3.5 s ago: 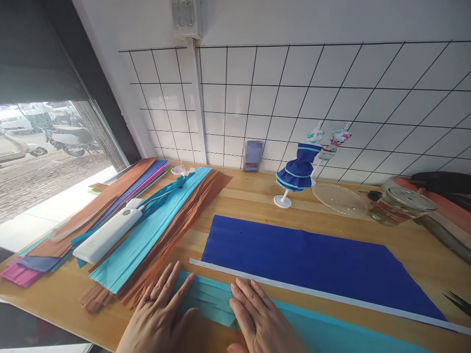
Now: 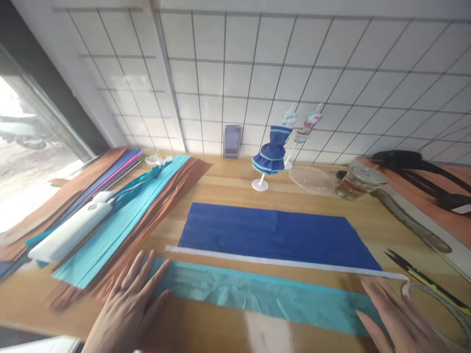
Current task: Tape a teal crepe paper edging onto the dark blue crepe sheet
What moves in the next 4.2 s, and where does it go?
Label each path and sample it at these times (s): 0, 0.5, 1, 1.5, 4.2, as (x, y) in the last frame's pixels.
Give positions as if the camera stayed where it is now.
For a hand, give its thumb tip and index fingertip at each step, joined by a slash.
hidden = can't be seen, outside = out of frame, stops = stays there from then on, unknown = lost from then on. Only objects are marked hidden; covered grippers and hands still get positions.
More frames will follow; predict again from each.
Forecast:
white tape backing strip: (283, 263) (283, 263) (283, 263) (284, 264) (348, 268)
left hand: (163, 291)/(167, 260) (168, 293)/(157, 253) (156, 290)/(146, 254) (144, 286)/(136, 256) unknown
right hand: (359, 319)/(362, 281) (204, 290)/(196, 262) (186, 250)/(181, 254) (170, 247)/(167, 253) (315, 278)/(305, 263)

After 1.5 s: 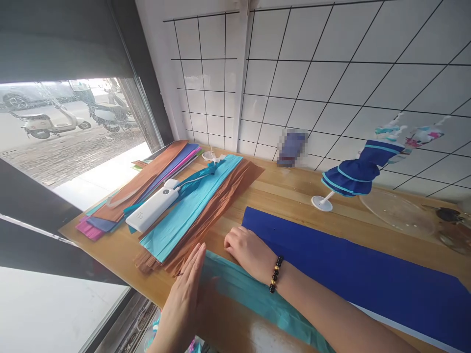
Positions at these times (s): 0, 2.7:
white tape backing strip: (361, 310) outside
right hand: (230, 247)/(229, 252) outside/(417, 329)

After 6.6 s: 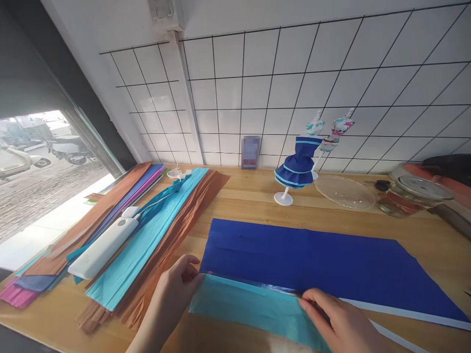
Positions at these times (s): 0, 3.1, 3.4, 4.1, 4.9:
teal crepe paper strip: (283, 314) (291, 303) (286, 301) (286, 301) (290, 307)
right hand: (309, 303)/(305, 314) (302, 287)/(312, 302) (301, 292)/(311, 306) (301, 292)/(312, 303) (303, 289)/(311, 301)

